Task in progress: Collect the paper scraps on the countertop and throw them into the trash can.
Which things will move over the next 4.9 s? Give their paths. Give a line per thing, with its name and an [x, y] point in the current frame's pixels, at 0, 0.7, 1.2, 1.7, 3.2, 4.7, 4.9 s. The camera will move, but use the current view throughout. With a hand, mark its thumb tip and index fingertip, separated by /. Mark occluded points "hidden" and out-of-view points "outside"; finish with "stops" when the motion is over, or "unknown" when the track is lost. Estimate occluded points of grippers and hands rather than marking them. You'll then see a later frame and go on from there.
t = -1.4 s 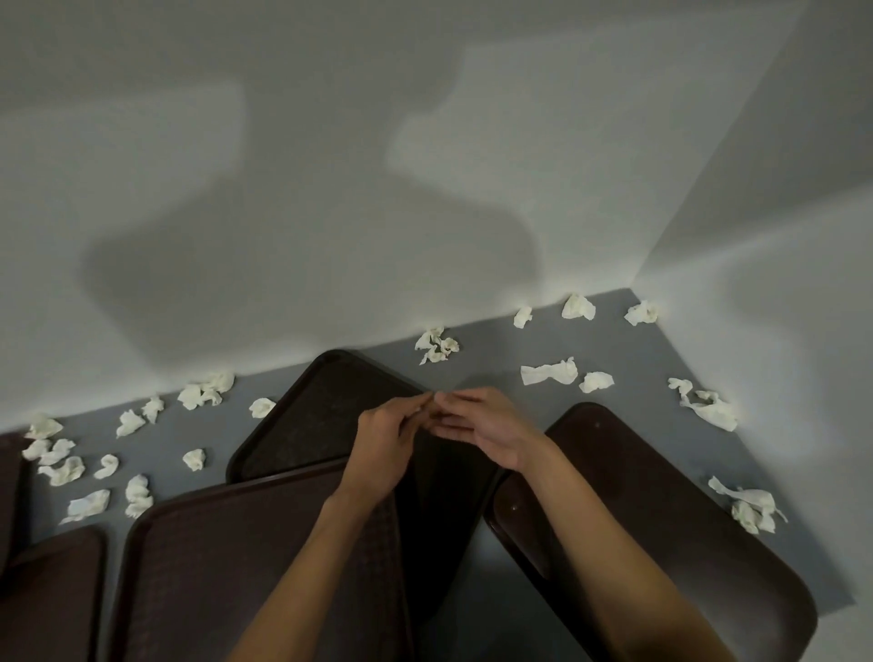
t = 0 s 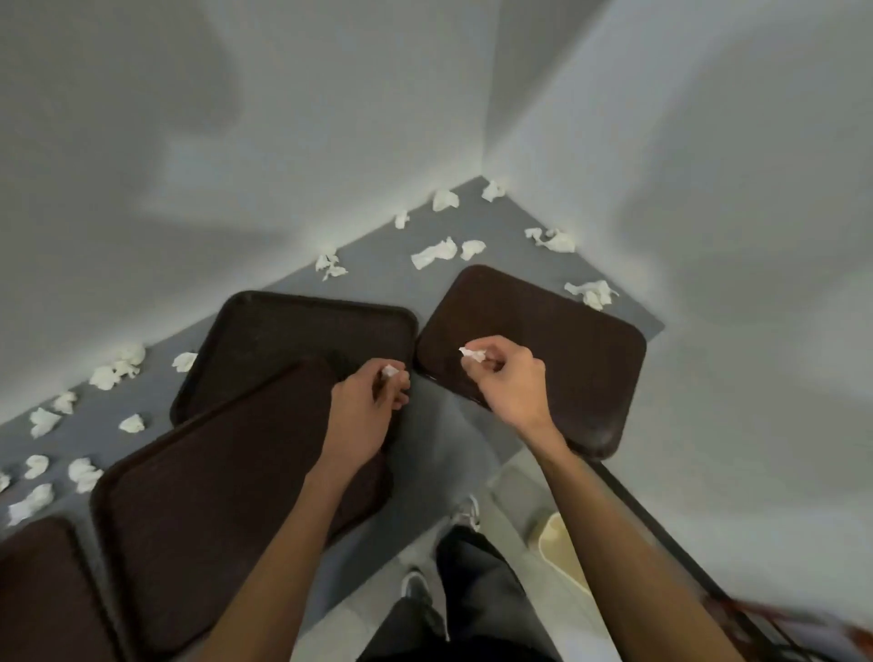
small crumpled white paper scrap: [390, 371] [601, 545] [577, 566] hidden hidden hidden hidden
small crumpled white paper scrap: [473, 354] [715, 575] [628, 579] hidden hidden hidden hidden
small twisted white paper scrap: [334, 272] [334, 272] [334, 272] [334, 272] [334, 272] [356, 294] [352, 292]
left hand: [397, 376]/[403, 369] [632, 563]/[627, 553] [592, 573]/[589, 566] [590, 564]/[578, 541] [474, 486]/[466, 470] [319, 349]/[313, 346] [314, 345]/[309, 338]
right hand: [468, 361]/[468, 352] [704, 575]/[707, 571] [627, 587]/[623, 579] [608, 583]/[611, 563] [598, 508]/[585, 472] [363, 283]/[360, 286] [349, 292]/[347, 288]

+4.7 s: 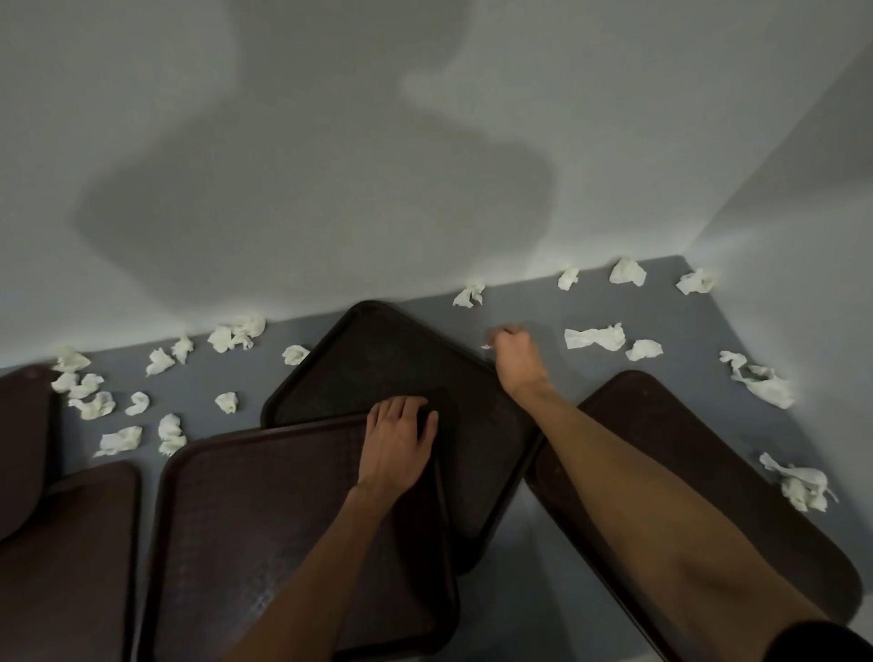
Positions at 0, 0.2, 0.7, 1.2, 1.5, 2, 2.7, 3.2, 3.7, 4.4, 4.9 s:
small twisted white paper scrap: [487, 347] [487, 350] [444, 363] [388, 380] [377, 394] [482, 432] outside outside hidden hidden hidden
crumpled white paper scrap: [469, 295] [469, 295] [469, 295] [457, 297] [470, 321] [556, 387] outside outside hidden hidden hidden
left hand: [432, 414]/[426, 402] [430, 409]/[425, 395] [410, 361]/[438, 388] [383, 380]/[394, 396] [369, 390]/[398, 398] [474, 442]/[489, 434] outside outside outside outside outside
right hand: [503, 345]/[498, 345] [487, 355]/[488, 351] [427, 385]/[420, 379] [461, 300]/[453, 293] [484, 325]/[479, 324] [571, 400]/[560, 395] outside outside outside outside outside

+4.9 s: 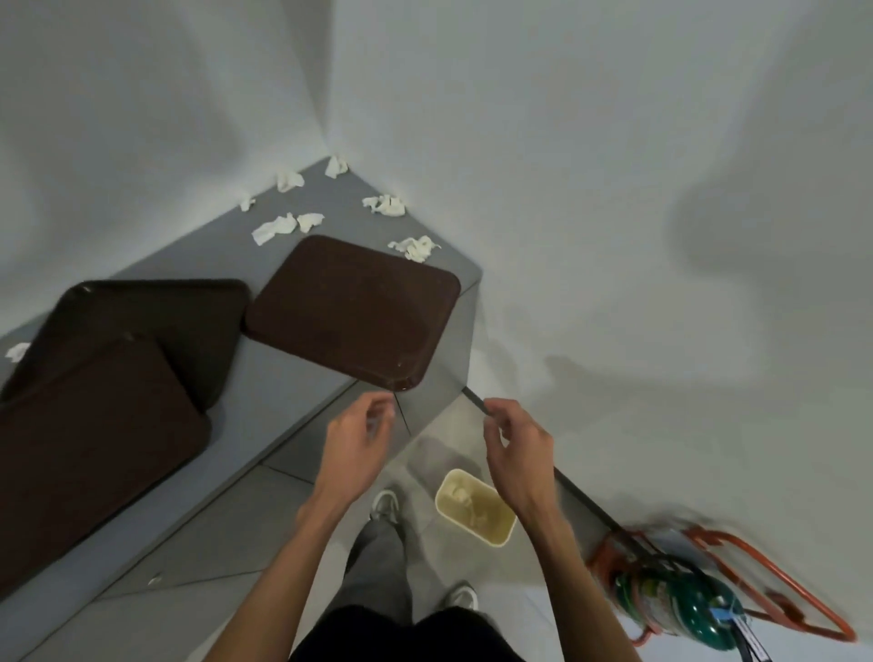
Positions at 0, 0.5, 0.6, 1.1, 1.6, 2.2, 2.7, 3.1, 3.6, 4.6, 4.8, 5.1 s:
large crumpled white paper scrap: [412, 248] [412, 248] [412, 248] [414, 248] [400, 232] [371, 235] [373, 242] [374, 248] [439, 304] [469, 503] [466, 509] hidden
small twisted white paper scrap: [427, 244] [427, 244] [427, 244] [427, 244] [427, 244] [427, 244] [429, 246] [430, 247] [483, 309] [500, 512] [494, 509] hidden
left hand: [389, 410]/[391, 399] [361, 292]/[367, 288] [369, 267]/[376, 261] [396, 243]/[399, 231] [380, 220]/[387, 215] [372, 220]/[382, 217] [358, 218]/[372, 230] [374, 227]/[379, 236] [435, 299]/[445, 294] [473, 504]/[471, 499] [467, 509]/[468, 502] [466, 509]/[468, 489]
right hand: [492, 416]/[488, 403] [436, 307]/[433, 300] [428, 286]/[428, 278] [411, 240]/[420, 232] [411, 213]/[407, 203] [364, 232]/[359, 223] [402, 221]/[397, 215] [436, 248]/[433, 246] [484, 310]/[484, 302] [503, 517]/[500, 512] [499, 516]/[497, 507] [496, 516]/[498, 504]

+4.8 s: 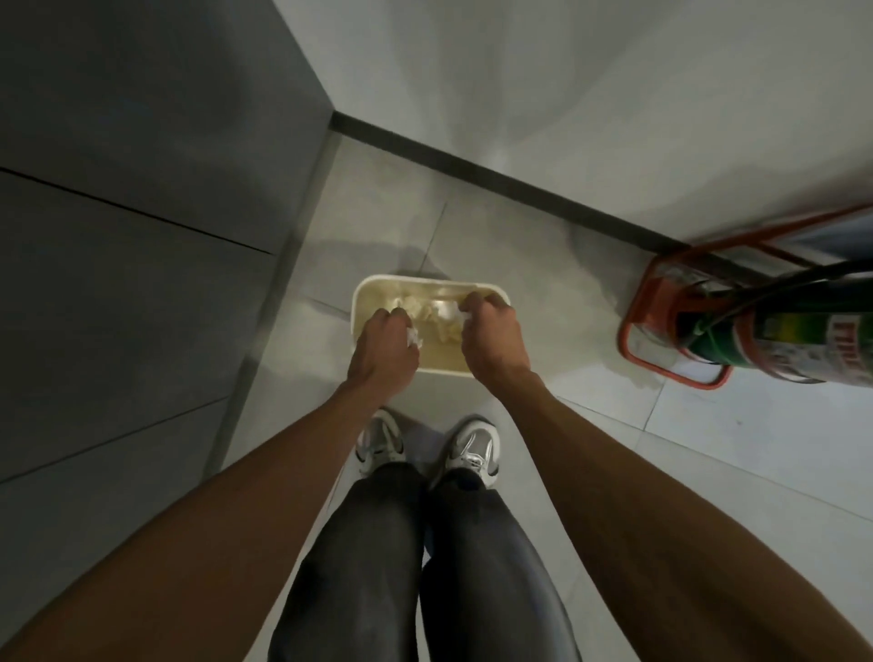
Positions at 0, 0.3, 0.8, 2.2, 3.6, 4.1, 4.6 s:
left hand: [411, 343]/[409, 328] [406, 345]/[398, 305] [183, 425]/[134, 256] unknown
right hand: [477, 327]/[468, 311] [471, 333]/[467, 308] [415, 307]/[421, 189] unknown

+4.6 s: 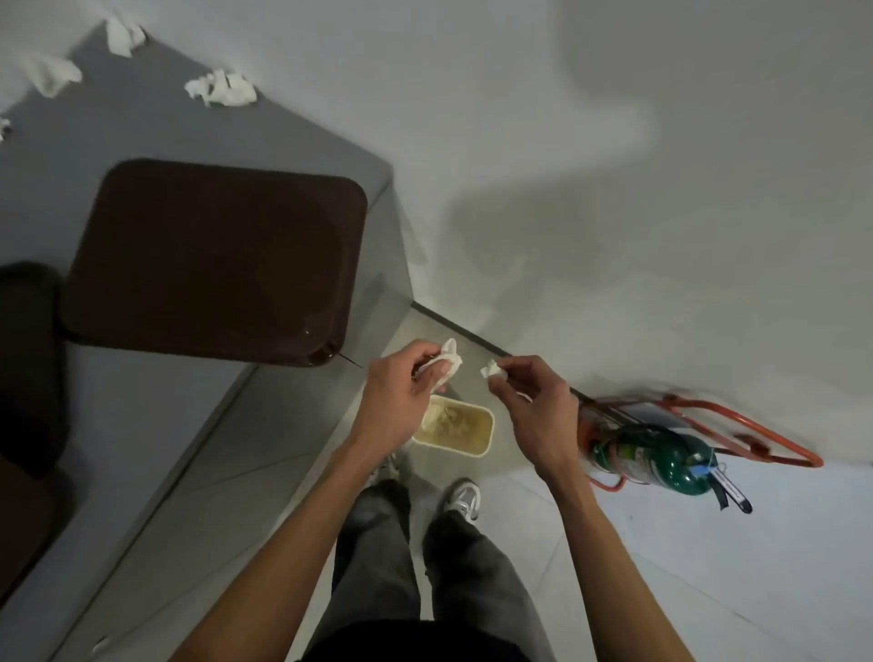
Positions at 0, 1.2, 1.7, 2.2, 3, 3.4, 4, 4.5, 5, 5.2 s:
long white paper scrap: [443, 360] [442, 410] hidden hidden hidden hidden hidden hidden hidden hidden
folded white paper scrap: [233, 90] [233, 90] [233, 90] [233, 90] [233, 90] [228, 85] [146, 126] [58, 159] hidden hidden
thin curled white paper scrap: [201, 87] [201, 87] [201, 87] [201, 87] [201, 87] [201, 87] [201, 87] [201, 87] [231, 119] [243, 132]
left hand: [447, 361]/[445, 359] [439, 421]/[431, 408] [436, 408]/[425, 380] [347, 387]/[331, 353] [131, 171]/[137, 161] [111, 161]/[119, 152] [63, 96]/[82, 94] [1, 99]/[46, 117] outside/[40, 154] [23, 124]/[63, 151]
right hand: [494, 378]/[499, 369] [480, 431]/[480, 418] [484, 412]/[488, 392] [440, 383]/[444, 346] [244, 171]/[249, 152] [237, 103]/[220, 79] [142, 125]/[151, 104] [84, 80]/[64, 70] [195, 99]/[194, 105] [234, 118]/[242, 122]

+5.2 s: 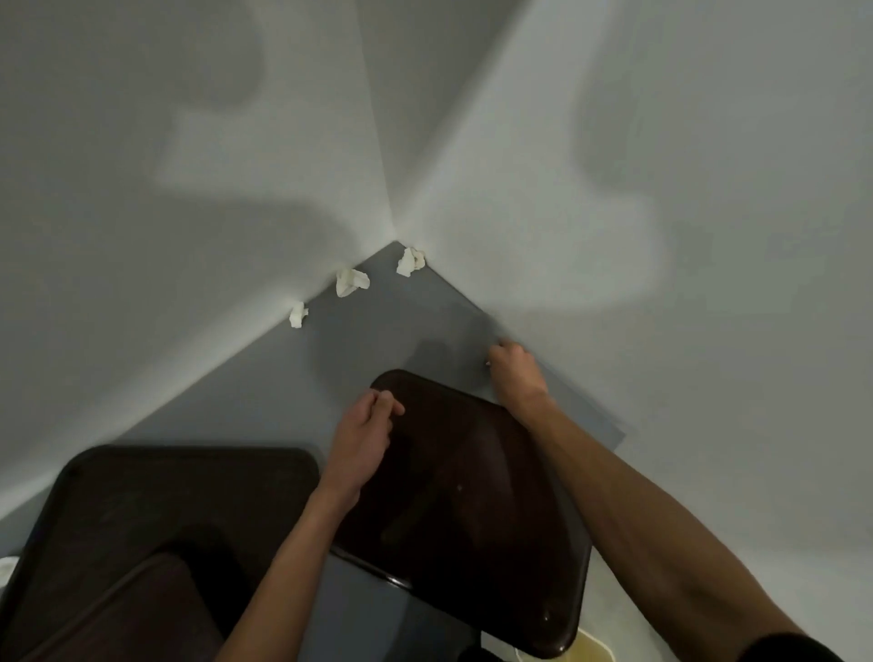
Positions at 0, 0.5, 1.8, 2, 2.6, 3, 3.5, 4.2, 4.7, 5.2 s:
thin curled white paper scrap: [488, 363] [635, 510] hidden hidden hidden hidden hidden hidden hidden hidden
small crumpled white paper scrap: [297, 314] [297, 314] [297, 314] [297, 314] [297, 314] [297, 314] [297, 314] [297, 314] [302, 337] [308, 364]
left hand: [387, 393]/[401, 413] [540, 480]/[548, 504] outside outside outside outside outside [319, 404]/[314, 383] [302, 334]/[308, 311] [304, 373]/[310, 362]
right hand: [497, 364]/[499, 364] [638, 524]/[635, 508] outside outside outside outside outside [415, 416]/[415, 392] [401, 336]/[398, 325] [351, 290]/[330, 272]

